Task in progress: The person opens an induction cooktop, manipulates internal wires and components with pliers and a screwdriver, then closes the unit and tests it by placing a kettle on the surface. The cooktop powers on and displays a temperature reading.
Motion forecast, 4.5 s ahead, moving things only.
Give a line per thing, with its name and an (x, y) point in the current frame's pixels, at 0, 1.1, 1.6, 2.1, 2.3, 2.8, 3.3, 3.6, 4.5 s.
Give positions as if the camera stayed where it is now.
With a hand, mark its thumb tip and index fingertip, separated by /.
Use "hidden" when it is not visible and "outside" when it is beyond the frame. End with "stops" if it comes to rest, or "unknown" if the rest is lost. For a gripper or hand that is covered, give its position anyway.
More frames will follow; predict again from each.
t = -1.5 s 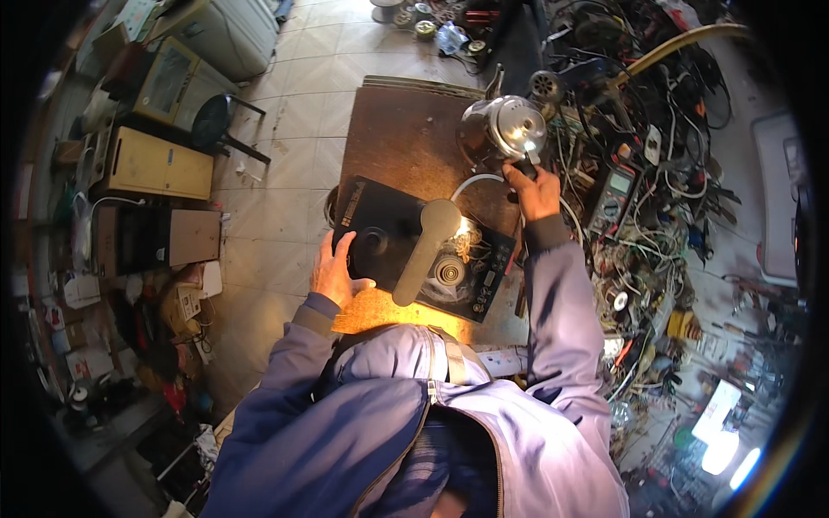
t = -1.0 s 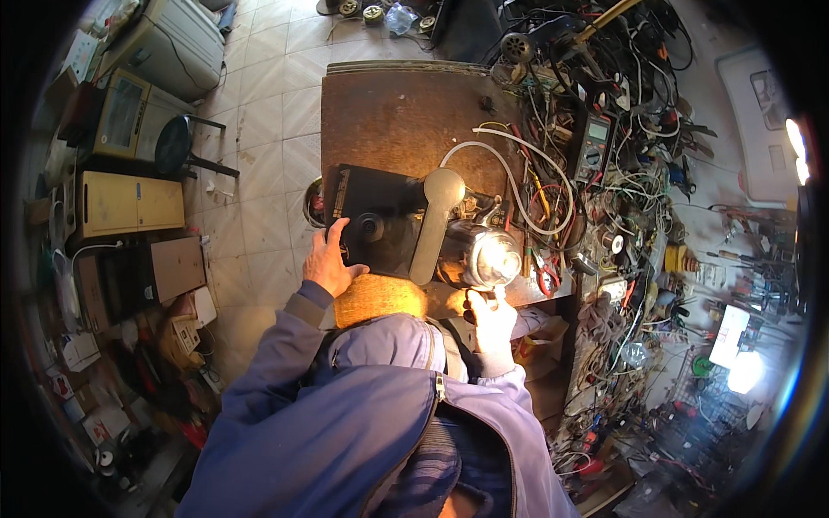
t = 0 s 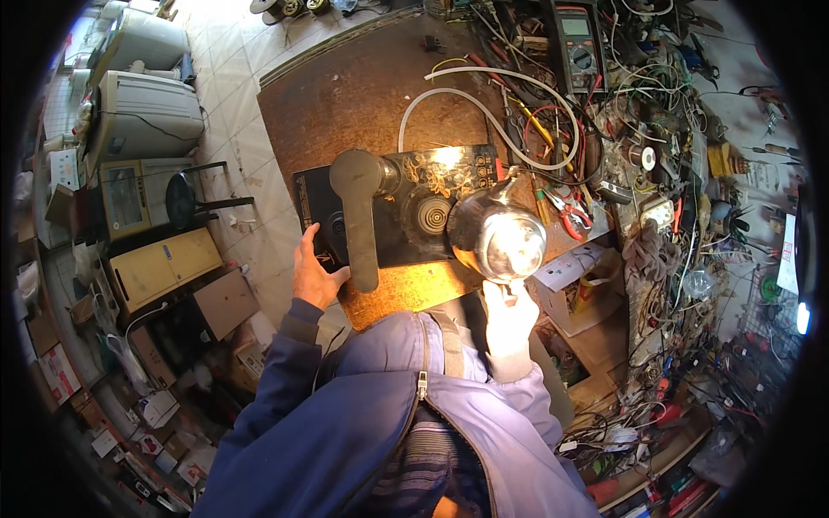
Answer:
steel kettle: (499, 238) (459, 221) stops
left hand: (350, 269)/(314, 224) (360, 271)/(321, 222) (360, 270)/(321, 221) (360, 269)/(321, 222) (358, 269)/(320, 221) (359, 268)/(320, 219) (363, 267)/(321, 218) (339, 255)/(318, 232) (348, 247)/(321, 243)
right hand: (487, 283)/(492, 281) (444, 273)/(458, 278) (444, 270)/(455, 267) (444, 268)/(452, 264) (436, 265)/(445, 261) (431, 270)/(440, 277) (412, 244)/(403, 257) (439, 297)/(447, 298) (537, 140)/(535, 144)

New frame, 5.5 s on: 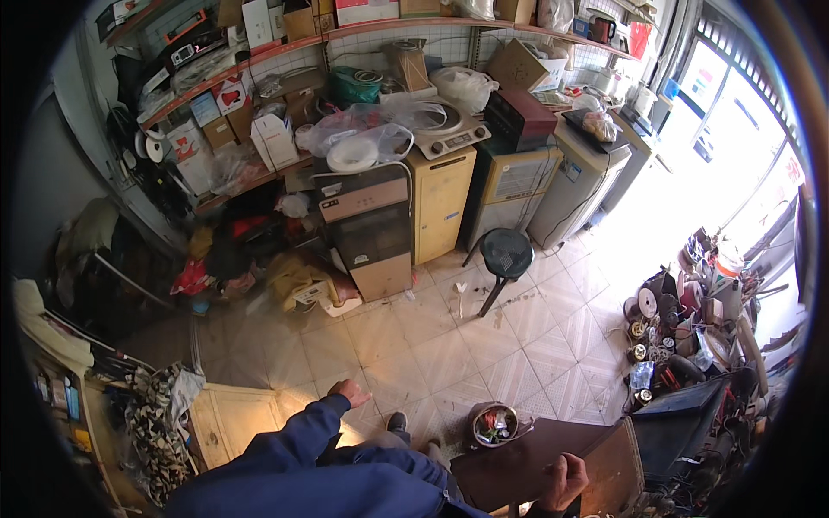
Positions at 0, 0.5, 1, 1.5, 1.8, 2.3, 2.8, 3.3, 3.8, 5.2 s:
gray long-handled pan: hidden hidden hidden (629, 110) (629, 110) (629, 110) (629, 110) (629, 110) (624, 109) (711, 211)
left hand: (372, 398)/(355, 398) (365, 374)/(353, 380) (398, 332)/(386, 334) (468, 289)/(460, 291) (527, 277)/(520, 279) (595, 225)/(590, 228) (638, 154)/(633, 156) (632, 130)/(629, 133) (629, 133)/(627, 134) (686, 211)/(684, 209)
right hand: (561, 459)/(561, 456) (533, 367)/(530, 369) (533, 339)/(530, 346) (505, 417)/(499, 425) (570, 385)/(564, 389) (631, 312)/(627, 314) (640, 285)/(639, 292) (671, 261)/(669, 265) (667, 237)/(666, 241) (605, 258)/(600, 257)

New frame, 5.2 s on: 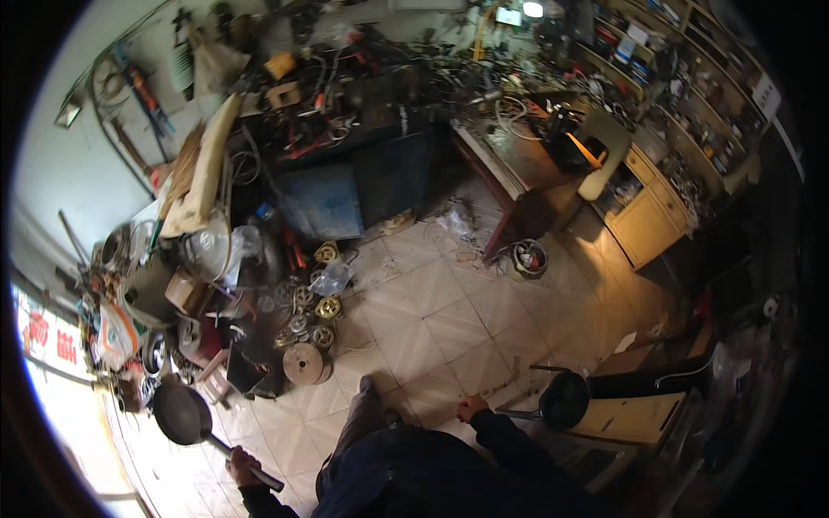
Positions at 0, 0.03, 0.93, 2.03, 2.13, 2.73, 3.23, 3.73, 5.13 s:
gray long-handled pan: (181, 413) (186, 398) (490, 153) (533, 153) stops
white flexible hose: (509, 114) (509, 114) (509, 114) (509, 114) (509, 114) (509, 114) (509, 108) (522, 94) (515, 93)
left hand: (235, 447)/(238, 453) (239, 436)/(242, 442) (476, 219)/(472, 220) (536, 207)/(532, 209) (537, 208)/(533, 210) (499, 152)/(492, 159) (490, 139)/(484, 141) (521, 148)/(516, 148) (503, 148)/(497, 146)
right hand: (454, 408)/(457, 410) (457, 405)/(460, 408) (537, 390)/(536, 392) (607, 296)/(606, 300) (613, 289)/(612, 293) (616, 278)/(616, 281) (625, 306)/(626, 311) (615, 282)/(617, 287) (575, 193)/(574, 195)

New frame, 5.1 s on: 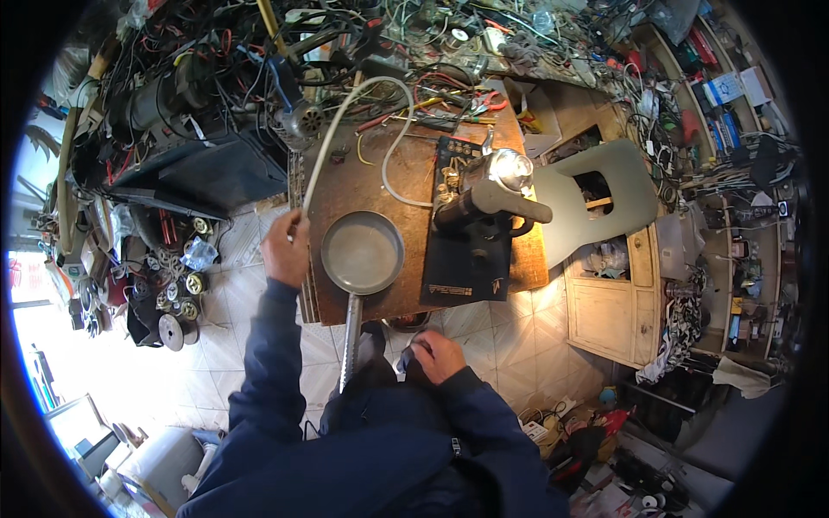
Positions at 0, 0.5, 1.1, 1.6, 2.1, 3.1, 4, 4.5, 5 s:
black cooktop with swivel spout: (471, 227) (471, 227) (471, 227) (462, 223) stops
white flexible hose: (399, 82) (380, 72) stops
black power cord with plug: hidden hidden hidden hidden hidden (417, 92) (425, 54) (473, 2) outside
left hand: (304, 223)/(298, 215) (276, 205)/(260, 195) (443, 304)/(430, 303) (436, 306)/(437, 306) (438, 303)/(438, 302) (442, 312)/(442, 310) stops
right hand: (414, 346)/(418, 341) (492, 359)/(493, 356) (542, 271)/(542, 271) (494, 163)/(488, 153) (481, 163)/(474, 157) (414, 95)/(411, 92) (416, 54)/(418, 57) outside/(456, 2) outside

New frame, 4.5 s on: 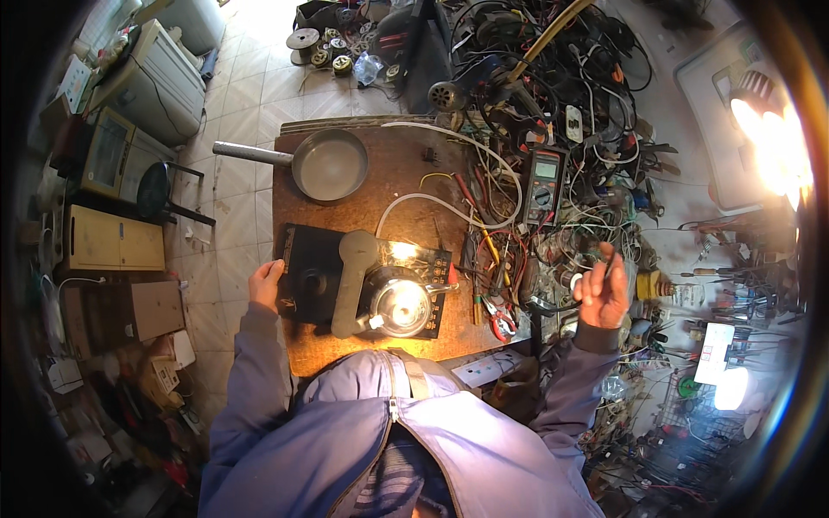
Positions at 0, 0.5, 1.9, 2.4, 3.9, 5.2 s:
black power cord with plug: (609, 263) (687, 291) (440, 226) (516, 226) (457, 177) (476, 140)
right hand: (622, 269)/(605, 244) (694, 291)/(675, 252) (437, 243)/(451, 239) (508, 228)/(526, 225) (463, 183)/(450, 170) (467, 146)/(484, 141)

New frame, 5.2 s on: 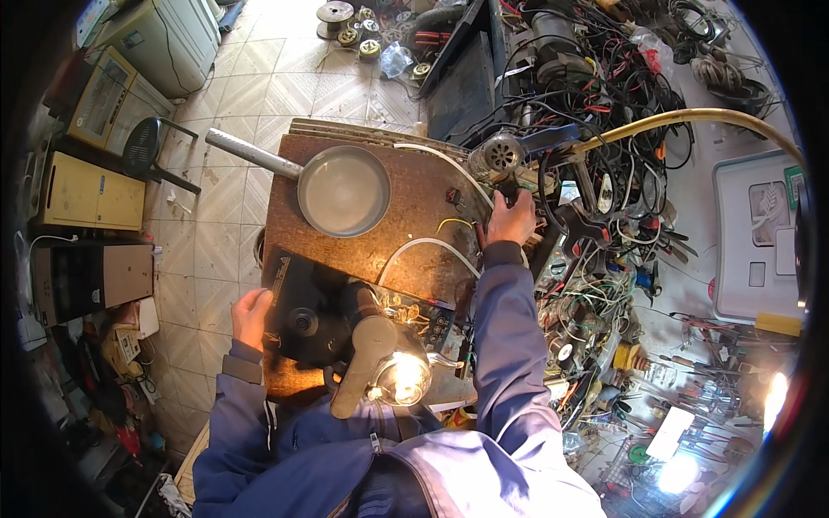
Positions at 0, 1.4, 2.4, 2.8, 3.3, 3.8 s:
steel kettle: (400, 376) (400, 376) (376, 383) (369, 382) (372, 376) (373, 368)
black cooktop with swivel spout: (356, 326) (356, 326) (345, 326) (352, 329) (376, 330) (382, 331)
left hand: (269, 293)/(270, 291) (265, 285)/(268, 281) (285, 247)/(285, 247) (309, 242)/(304, 242) (367, 230)/(358, 224) (378, 244)/(381, 230)
right hand: (498, 195)/(517, 195) (464, 289)/(463, 286) (439, 346)/(439, 349) (434, 370)/(435, 365) (429, 389)/(431, 381) (423, 390)/(428, 381)

